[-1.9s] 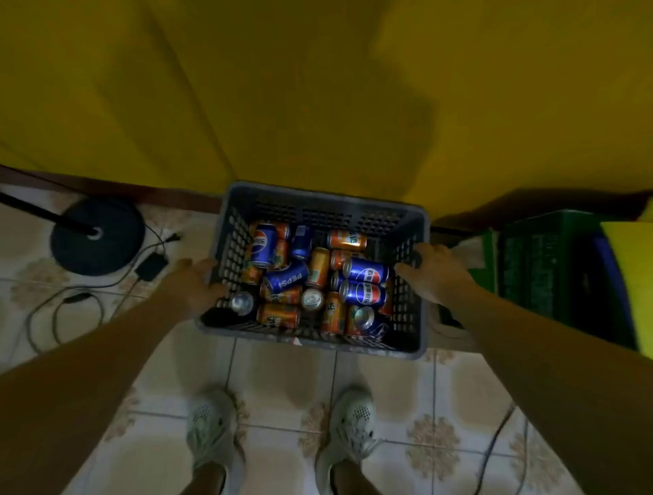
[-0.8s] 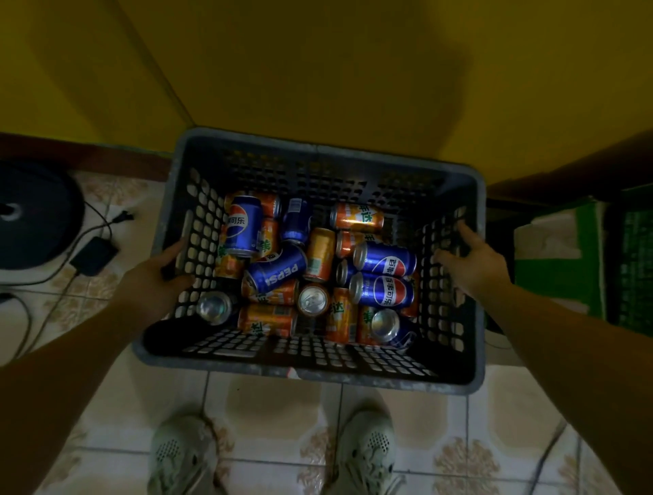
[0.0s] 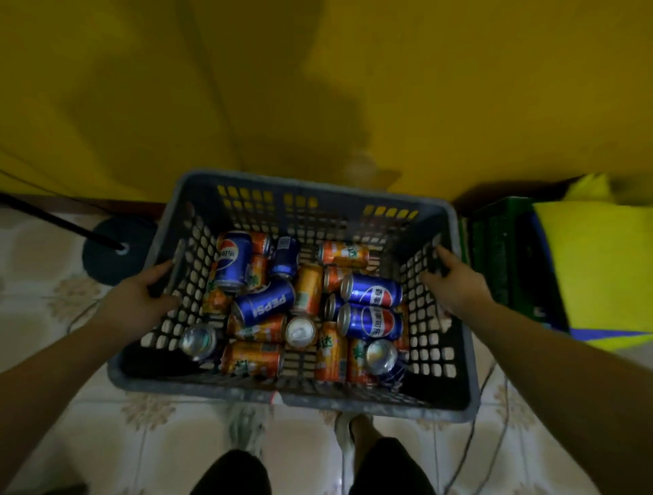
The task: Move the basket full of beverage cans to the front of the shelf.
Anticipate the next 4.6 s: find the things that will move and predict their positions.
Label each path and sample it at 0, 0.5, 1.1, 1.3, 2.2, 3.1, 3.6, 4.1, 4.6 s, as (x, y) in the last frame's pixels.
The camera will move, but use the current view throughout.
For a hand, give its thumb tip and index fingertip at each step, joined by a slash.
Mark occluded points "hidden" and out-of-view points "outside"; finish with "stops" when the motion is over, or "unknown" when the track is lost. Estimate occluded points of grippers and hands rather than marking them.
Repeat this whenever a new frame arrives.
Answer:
gray plastic basket: (301, 298) (400, 450) hidden hidden hidden hidden hidden hidden hidden
left hand: (178, 295)/(167, 258) (21, 248)/(68, 119) unknown
right hand: (422, 267)/(439, 239) outside unknown

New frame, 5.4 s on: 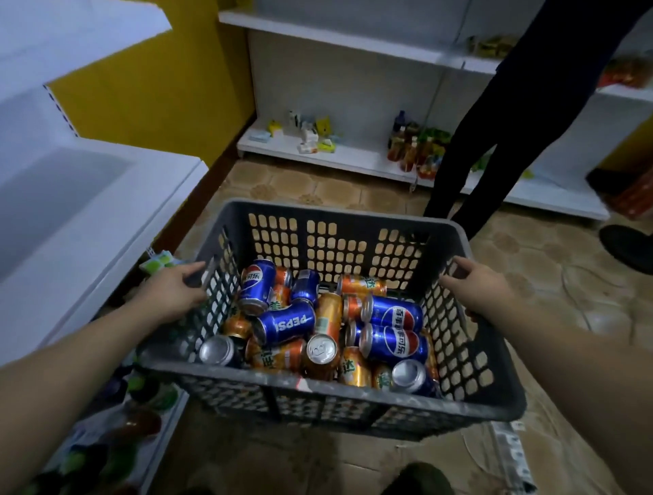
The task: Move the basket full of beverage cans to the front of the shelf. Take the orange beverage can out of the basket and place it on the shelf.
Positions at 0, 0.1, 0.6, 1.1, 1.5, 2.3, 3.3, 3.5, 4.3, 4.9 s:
gray plastic basket: (335, 318) (319, 309) (313, 284) (309, 286) (307, 305) (294, 321) stops
orange Mirinda can: (321, 355) (321, 355) (321, 355) (321, 355) (321, 355) (321, 355) (296, 328) (287, 308) outside outside
left hand: (207, 297)/(202, 262) (204, 284)/(200, 251) (235, 266)/(231, 248) (245, 275)/(241, 260) (248, 300)/(243, 284) (257, 329)/(252, 310) (289, 335)/(287, 313) (279, 321)/(270, 296) outside outside
right hand: (440, 277)/(455, 256) (420, 274)/(437, 257) (383, 261)/(395, 249) (365, 266)/(375, 256) (358, 287)/(367, 276) (331, 316)/(345, 302) (289, 320)/(295, 302) (282, 296)/(290, 281) outside outside

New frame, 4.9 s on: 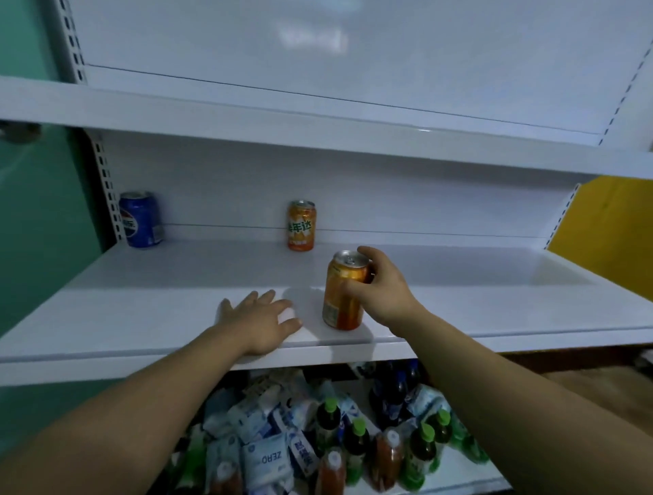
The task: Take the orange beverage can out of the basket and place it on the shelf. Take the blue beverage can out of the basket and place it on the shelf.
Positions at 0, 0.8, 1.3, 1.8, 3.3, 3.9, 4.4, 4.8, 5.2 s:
orange Mirinda can: (346, 290) (334, 252) (336, 237) (335, 232) (328, 228) (349, 229) stops
left hand: (303, 316)/(290, 295) (306, 311)/(291, 284) (306, 311)/(290, 284) (304, 313)/(289, 285) (303, 311)/(288, 286) (443, 352)/(429, 319) outside outside outside
right hand: (342, 285)/(356, 247) (326, 260)/(343, 222) (321, 254)/(343, 241) (323, 247)/(343, 233) (322, 241)/(348, 232) (522, 336)/(554, 320) outside outside outside

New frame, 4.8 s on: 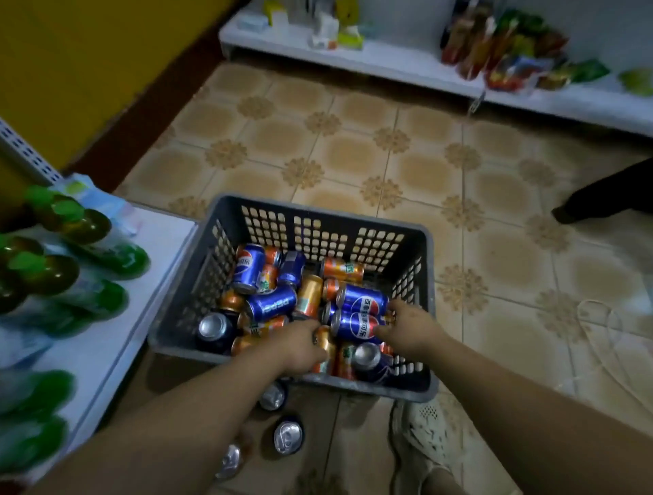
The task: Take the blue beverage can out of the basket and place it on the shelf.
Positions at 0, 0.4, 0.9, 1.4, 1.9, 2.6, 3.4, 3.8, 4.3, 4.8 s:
blue Pepsi can: (355, 326) (353, 328) (347, 306) (182, 224) hidden hidden hidden hidden hidden hidden
left hand: (329, 354)/(321, 329) (342, 342)/(347, 322) (347, 335)/(323, 301) (171, 328)/(122, 236) unknown
right hand: (370, 329)/(381, 313) (354, 326)/(367, 325) (348, 280)/(366, 276) (54, 196)/(140, 142) unknown

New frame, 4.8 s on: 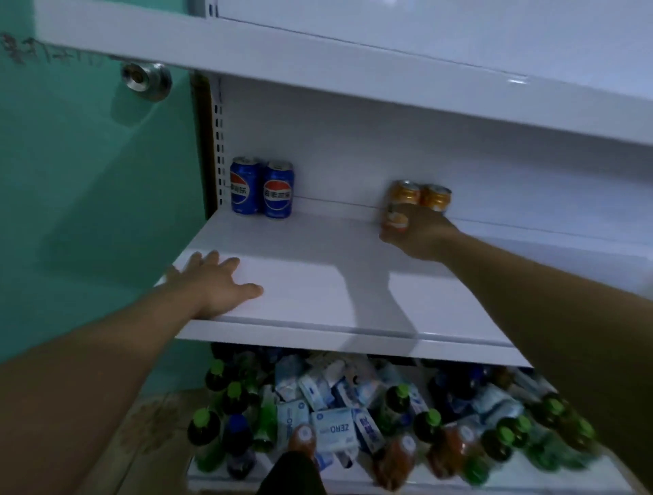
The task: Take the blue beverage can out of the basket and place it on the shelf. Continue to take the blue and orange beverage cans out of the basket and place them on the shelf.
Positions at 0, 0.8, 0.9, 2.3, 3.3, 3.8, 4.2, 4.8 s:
blue Pepsi can: hidden hidden hidden outside outside (393, 276) (345, 236) (328, 202)
left hand: (265, 284)/(239, 253) outside outside outside outside (399, 275)/(387, 228) (351, 238)/(342, 198) (324, 197)/(322, 165)
right hand: (377, 230)/(392, 207) outside outside outside (638, 396)/outside (378, 321)/(391, 291) (357, 310)/(368, 275) (358, 311)/(367, 277)

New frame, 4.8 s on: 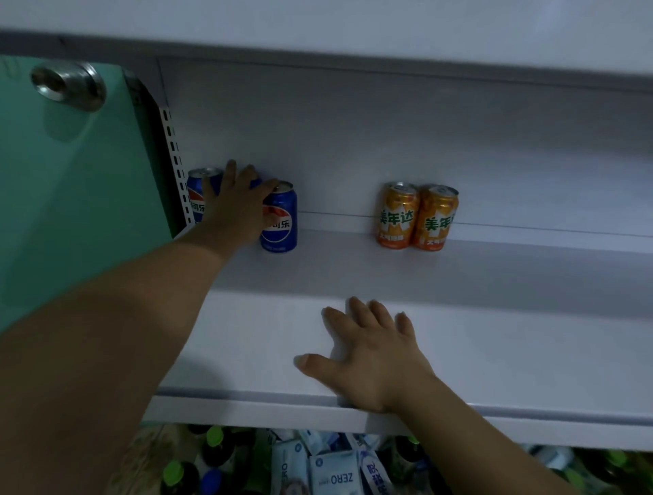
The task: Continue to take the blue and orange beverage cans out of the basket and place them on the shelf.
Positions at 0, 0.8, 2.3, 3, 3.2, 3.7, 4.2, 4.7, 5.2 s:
blue Pepsi can: (279, 216) (287, 207) hidden hidden hidden hidden hidden (291, 205) (291, 205)
blue Pepsi can: outside outside outside outside outside outside outside (480, 348) (346, 256)
left hand: (276, 210)/(272, 173) (289, 213)/(279, 170) outside outside outside outside outside (343, 356)/(319, 311) (298, 336)/(278, 292)

